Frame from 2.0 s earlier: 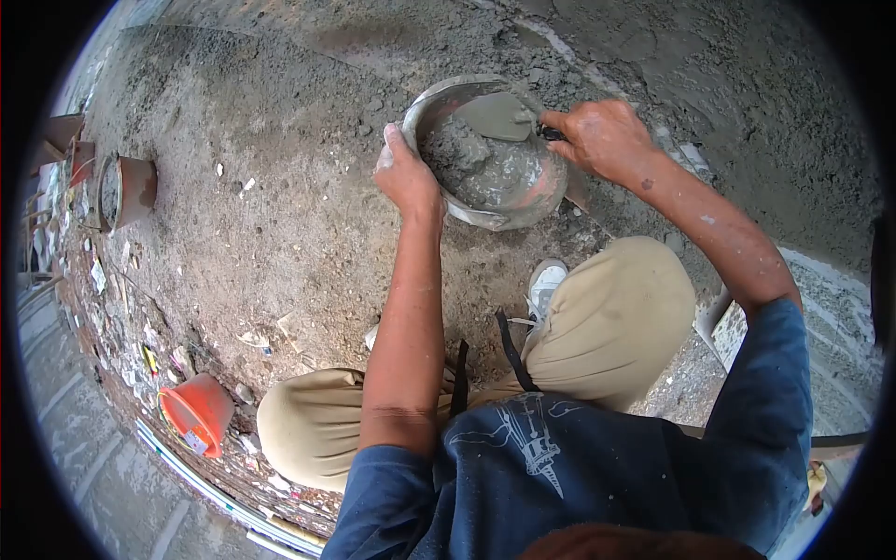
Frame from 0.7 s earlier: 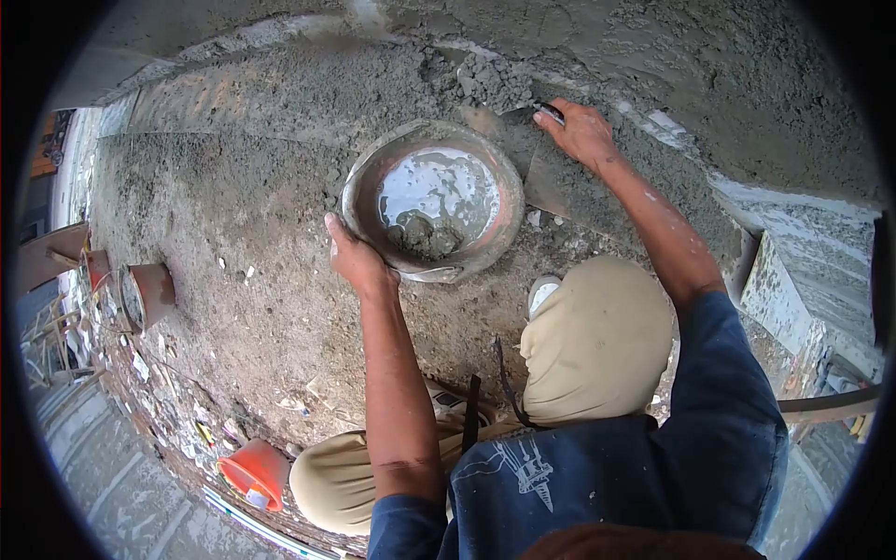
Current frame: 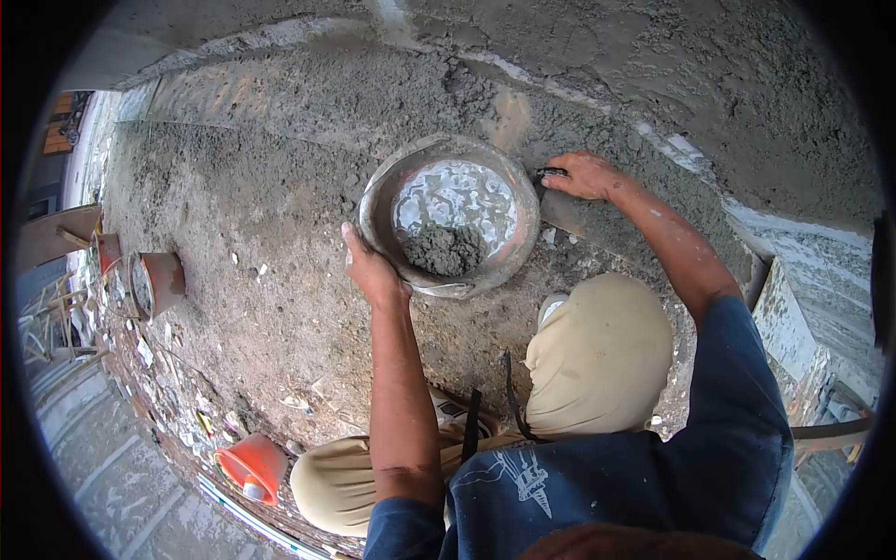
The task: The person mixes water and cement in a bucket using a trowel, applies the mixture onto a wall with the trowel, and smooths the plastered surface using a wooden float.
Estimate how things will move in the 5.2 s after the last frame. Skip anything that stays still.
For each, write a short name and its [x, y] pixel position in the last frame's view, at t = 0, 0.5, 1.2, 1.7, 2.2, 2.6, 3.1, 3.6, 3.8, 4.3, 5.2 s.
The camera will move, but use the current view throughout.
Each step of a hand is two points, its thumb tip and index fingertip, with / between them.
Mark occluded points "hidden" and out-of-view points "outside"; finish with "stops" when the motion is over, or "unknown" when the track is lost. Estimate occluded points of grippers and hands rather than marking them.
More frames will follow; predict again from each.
black-handled metal trowel: [539, 174] [460, 92] [499, 121] [450, 155] [459, 222] [443, 197] [469, 182] [473, 249] [444, 247] [438, 253] [359, 267]
right hand: [545, 179]/[549, 163] [460, 99]/[477, 87] [539, 144]/[554, 124] [505, 154]/[499, 144] [500, 240]/[496, 212] [491, 222]/[486, 195] [510, 188]/[504, 174] [496, 256]/[510, 235] [476, 247]/[479, 228] [476, 249]/[473, 235] [390, 251]/[397, 246]

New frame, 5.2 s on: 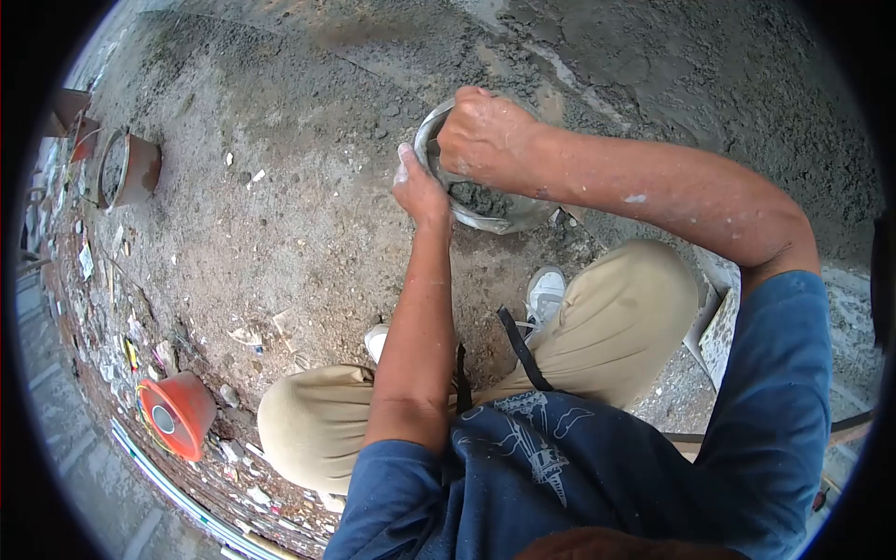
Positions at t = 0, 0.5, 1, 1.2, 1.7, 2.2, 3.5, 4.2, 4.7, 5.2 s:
black-handled metal trowel: [440, 154] [548, 169] [521, 149] [499, 183] [515, 176] [514, 157] [521, 191] [511, 158] [505, 131] [521, 178]
right hand: [480, 147]/[488, 145] [583, 168]/[578, 161] [551, 169]/[555, 158] [533, 190]/[530, 172] [542, 183]/[536, 164] [555, 171]/[553, 154] [544, 192]/[541, 175] [556, 168]/[545, 152] [553, 143]/[540, 131] [564, 197]/[550, 172]

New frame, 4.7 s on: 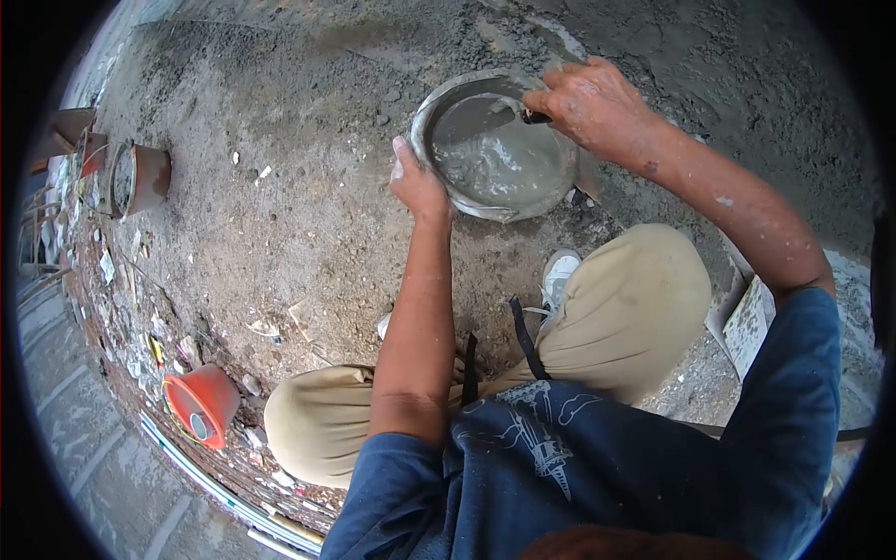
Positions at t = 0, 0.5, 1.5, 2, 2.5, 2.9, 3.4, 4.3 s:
black-handled metal trowel: [501, 112] [524, 161] [540, 139] [496, 159] [469, 137] [543, 125] [532, 170] [534, 109]
left hand: [395, 141]/[424, 135] [395, 140]/[421, 134] [399, 138]/[422, 136] [403, 137]/[423, 136] [400, 144]/[423, 142] [400, 144]/[427, 139] [401, 146]/[423, 140] [495, 190]/[497, 185]
right hand: [555, 122]/[540, 109] [571, 180]/[556, 154] [560, 183]/[564, 177] [528, 161]/[525, 152] [509, 154]/[512, 149] [572, 141]/[564, 136] [549, 180]/[548, 165] [593, 127]/[581, 108]

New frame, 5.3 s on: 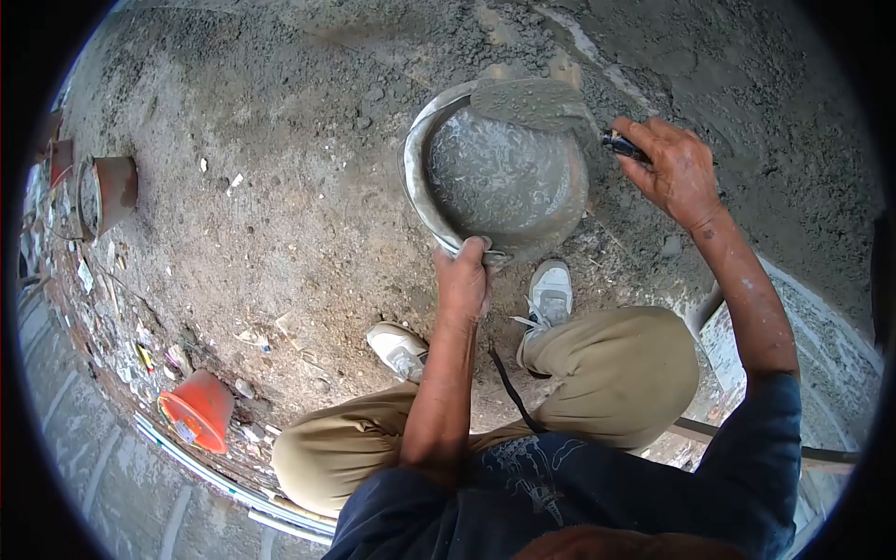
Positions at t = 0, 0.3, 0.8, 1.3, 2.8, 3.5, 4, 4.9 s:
mortar-coated gray mixing bucket: [497, 171] [492, 234] outside hidden hidden hidden hidden hidden
black-handled metal trowel: [557, 113] [547, 193] hidden hidden hidden hidden hidden hidden
left hand: [483, 238]/[474, 223] [479, 335]/[462, 313] outside unknown
right hand: [624, 168]/[614, 130] [603, 221]/[587, 179] unknown

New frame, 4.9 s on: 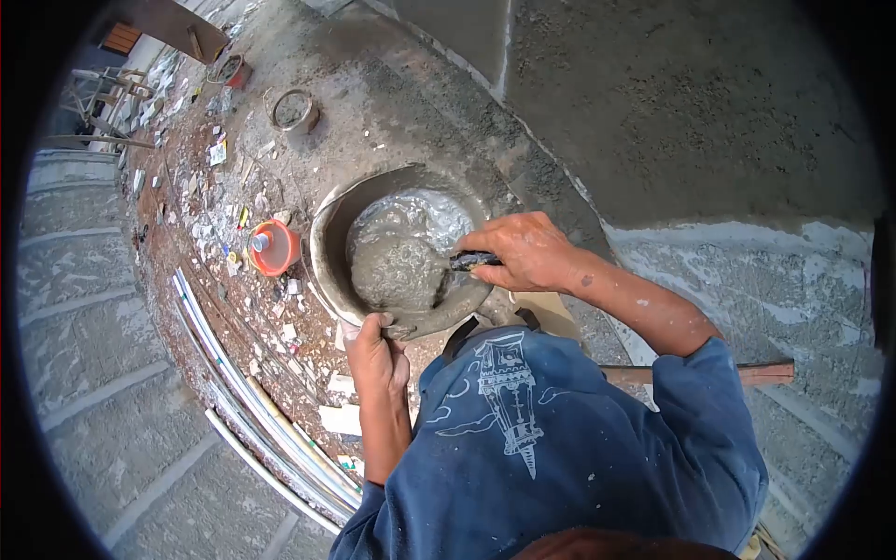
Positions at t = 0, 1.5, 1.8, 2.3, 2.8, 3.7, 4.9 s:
mortar-coated gray mixing bucket: [403, 252] [432, 254] [439, 259] [506, 222] [480, 244] [505, 229] [504, 190]
black-handled metal trowel: [428, 267] [482, 229] outside [550, 191] [533, 223] [514, 242] [520, 170]
left hand: [381, 313]/[379, 308] [426, 324]/[402, 308] [434, 324]/[419, 309] [486, 287]/[454, 263] [470, 311]/[439, 293] [498, 285]/[456, 256] [501, 231]/[480, 218]
right hand: [482, 272]/[466, 249] [541, 221]/[522, 204] [747, 24]/[732, 14] [598, 212]/[585, 192] [596, 212]/[574, 195] [557, 245]/[546, 227] [556, 180]/[544, 164]

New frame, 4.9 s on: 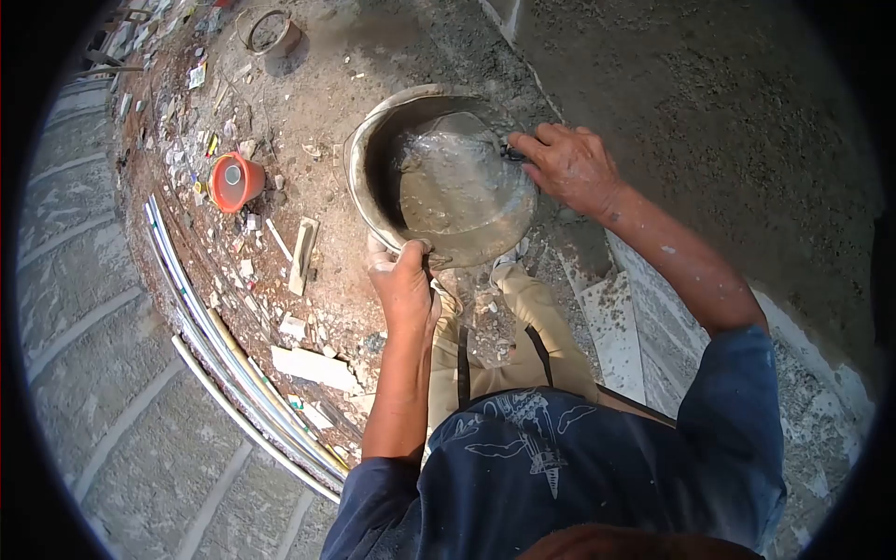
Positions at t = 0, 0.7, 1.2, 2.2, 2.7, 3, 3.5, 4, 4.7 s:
mortar-coated gray mixing bucket: [442, 176] [397, 233] [455, 201] [399, 283] [447, 288] [362, 386] [345, 416] [460, 395] [422, 408]
black-handled metal trowel: [479, 146] [527, 147] [533, 139] [602, 153] [541, 270] [394, 413] [423, 424] [696, 426] [457, 446]
left hand: [422, 241]/[398, 213] [375, 275]/[373, 279] [431, 252]/[412, 229] [366, 332]/[358, 325] [387, 361]/[367, 325] [325, 436]/[301, 407] [332, 463]/[334, 462] [425, 452]/[403, 427] [403, 463]/[379, 448]
right hand: [534, 170]/[520, 142] [564, 160]/[555, 155] [596, 173]/[583, 146] [626, 210]/[620, 191] [590, 335]/[595, 313] [440, 435]/[433, 403] [484, 414]/[471, 391] [724, 441]/[742, 427] [509, 448]/[495, 422]

